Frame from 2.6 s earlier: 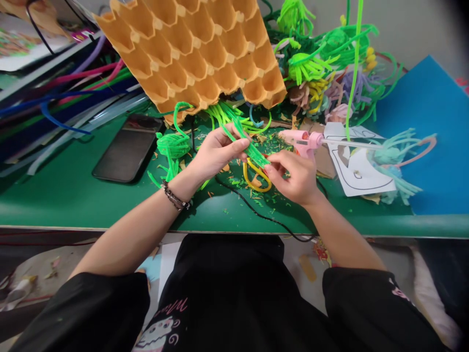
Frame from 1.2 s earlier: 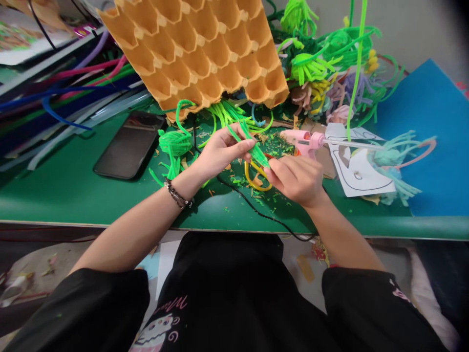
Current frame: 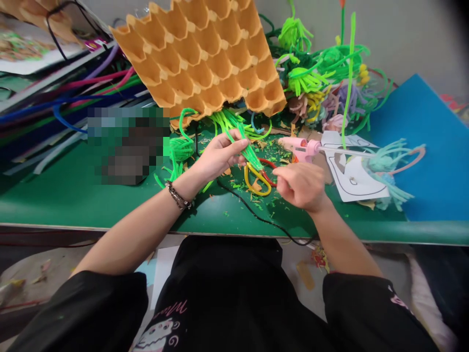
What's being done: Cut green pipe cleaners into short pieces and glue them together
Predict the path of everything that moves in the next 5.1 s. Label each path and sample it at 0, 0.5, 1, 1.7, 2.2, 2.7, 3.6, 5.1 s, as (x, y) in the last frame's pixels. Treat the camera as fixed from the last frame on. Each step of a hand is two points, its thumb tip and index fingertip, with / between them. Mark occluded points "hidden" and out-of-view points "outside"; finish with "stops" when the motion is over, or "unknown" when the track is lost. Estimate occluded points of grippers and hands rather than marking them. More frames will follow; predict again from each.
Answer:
bundle of short green pipe cleaners: (248, 154) (247, 149) (242, 143) (238, 137) (242, 140) (241, 139) (238, 136) (232, 128)
pink hot glue gun: (303, 149) (304, 151) (322, 135) (312, 141) (307, 142) (306, 142) (307, 142) (317, 139)
left hand: (252, 142)/(241, 144) (252, 141)/(241, 141) (247, 135)/(235, 140) (239, 131)/(235, 131) (242, 135)/(241, 133) (241, 134)/(238, 132) (238, 129)/(233, 128) (232, 125)/(228, 125)
right hand: (279, 178)/(271, 177) (310, 164)/(308, 175) (314, 147)/(318, 137) (293, 154)/(304, 156) (294, 157)/(304, 162) (296, 158)/(303, 161) (297, 158)/(301, 158) (308, 151)/(320, 135)

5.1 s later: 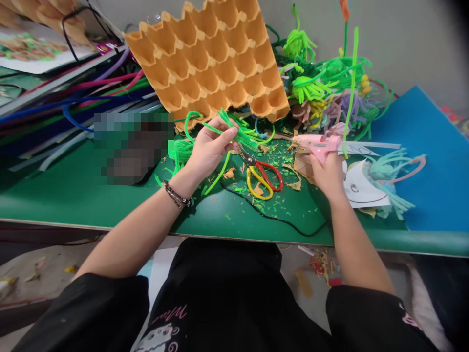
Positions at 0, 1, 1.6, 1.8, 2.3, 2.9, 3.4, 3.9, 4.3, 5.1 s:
bundle of short green pipe cleaners: (237, 133) (208, 110) (190, 101) (194, 104) (199, 108) (216, 119) (245, 157) (255, 179) (255, 181) (259, 183)
short green pipe cleaner piece: hidden hidden hidden (208, 189) (219, 188) (272, 159) (275, 173) (267, 183) (265, 186) (265, 179)
left hand: (238, 130)/(233, 129) (204, 98)/(199, 107) (182, 94)/(185, 97) (186, 95)/(189, 98) (192, 99)/(195, 103) (214, 109)/(212, 116) (251, 147)/(245, 155) (268, 173)/(258, 177) (270, 174)/(259, 180) (270, 183)/(261, 178)
right hand: (310, 157)/(322, 142) (265, 186)/(261, 187) (202, 168)/(199, 170) (210, 167)/(206, 168) (221, 165)/(215, 167) (277, 155)/(272, 154) (286, 154)/(279, 162) (276, 164)/(274, 175) (272, 168)/(271, 180) (267, 170)/(266, 162)

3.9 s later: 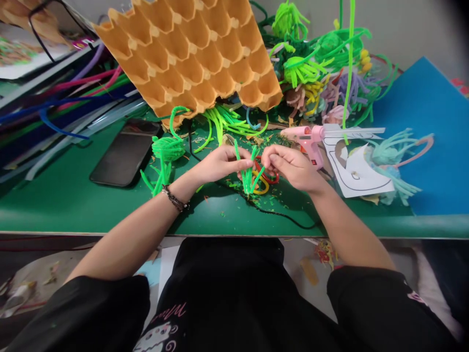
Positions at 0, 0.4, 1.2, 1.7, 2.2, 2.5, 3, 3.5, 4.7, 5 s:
bundle of short green pipe cleaners: (246, 173) (247, 176) (251, 178) (252, 174) (245, 153) (245, 154) (245, 153) (245, 153) (237, 145) (237, 146)
left hand: (260, 165)/(251, 171) (261, 167)/(251, 174) (262, 177)/(254, 172) (265, 170)/(256, 170) (249, 143)/(242, 149) (249, 143)/(243, 149) (248, 143)/(243, 147) (245, 143)/(244, 145) (235, 133)/(230, 140) (235, 132)/(229, 139)
right hand: (268, 156)/(266, 168) (264, 160)/(263, 173) (259, 163)/(258, 154) (259, 163)/(260, 151) (254, 173)/(259, 172) (255, 170)/(258, 170) (257, 166)/(258, 168) (261, 163)/(262, 169) (273, 149)/(275, 148) (279, 145)/(274, 148)

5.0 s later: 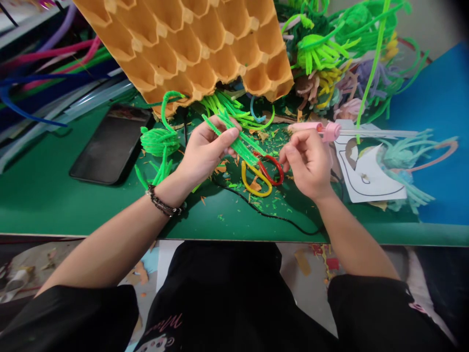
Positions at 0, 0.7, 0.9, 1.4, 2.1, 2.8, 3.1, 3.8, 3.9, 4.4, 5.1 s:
right hand: (288, 146)/(282, 148) (273, 155)/(276, 158) (273, 156)/(275, 157) (269, 159)/(272, 162) (264, 166)/(267, 167) (267, 160)/(271, 164) (268, 159)/(271, 169) (270, 157)/(260, 155) (273, 155)/(259, 150) (269, 157)/(265, 158) (281, 146)/(268, 143)

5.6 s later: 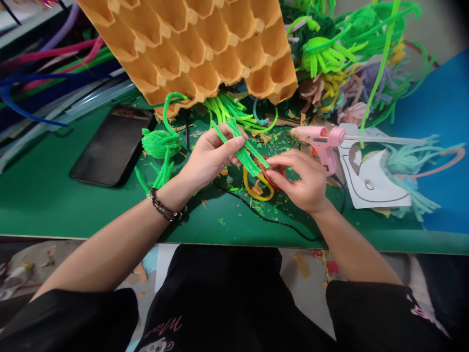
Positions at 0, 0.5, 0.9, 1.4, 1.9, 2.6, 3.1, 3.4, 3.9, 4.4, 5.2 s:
bundle of short green pipe cleaners: (244, 152) (248, 154) (250, 157) (250, 159) (250, 158) (248, 157) (250, 162) (250, 161) (247, 158) (246, 159) (251, 169)
left hand: (247, 137)/(238, 142) (249, 142)/(244, 143) (252, 147)/(243, 150) (253, 147)/(247, 151) (252, 147)/(246, 150) (252, 146)/(248, 148) (257, 148)/(244, 156) (256, 148)/(244, 156) (251, 142)/(244, 148) (252, 143)/(244, 149) (260, 157)/(251, 163)
right hand: (268, 172)/(265, 166) (272, 170)/(265, 173) (271, 172)/(266, 175) (280, 161)/(285, 165) (299, 150)/(290, 159) (294, 154)/(288, 171) (291, 153)/(287, 171) (281, 159)/(284, 168) (279, 163)/(283, 163) (277, 167)/(288, 170) (274, 162)/(272, 163)

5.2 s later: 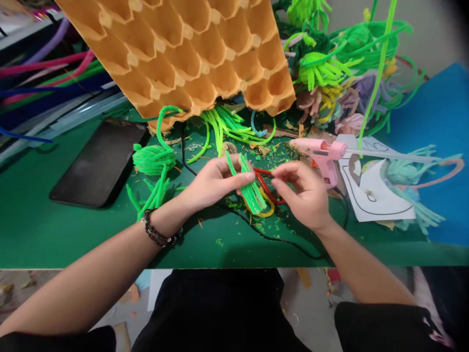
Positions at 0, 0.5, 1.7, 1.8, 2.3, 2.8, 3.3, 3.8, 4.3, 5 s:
bundle of short green pipe cleaners: (250, 188) (252, 193) (256, 196) (255, 196) (256, 191) (247, 173) (251, 174) (235, 156) (234, 157) (190, 162)
left hand: (260, 176)/(250, 180) (266, 191)/(257, 188) (268, 200)/(261, 190) (268, 199)/(261, 190) (266, 189)/(258, 186) (245, 163)/(244, 162) (249, 165)/(245, 161) (234, 147)/(228, 143) (233, 146)/(228, 142) (199, 163)/(192, 158)
right hand: (275, 179)/(272, 180) (256, 194)/(260, 194) (256, 194)/(257, 196) (255, 193)/(257, 196) (262, 183)/(267, 187) (264, 199)/(264, 181) (271, 189)/(271, 196) (280, 175)/(278, 187) (274, 175)/(273, 180) (274, 193)/(269, 196)

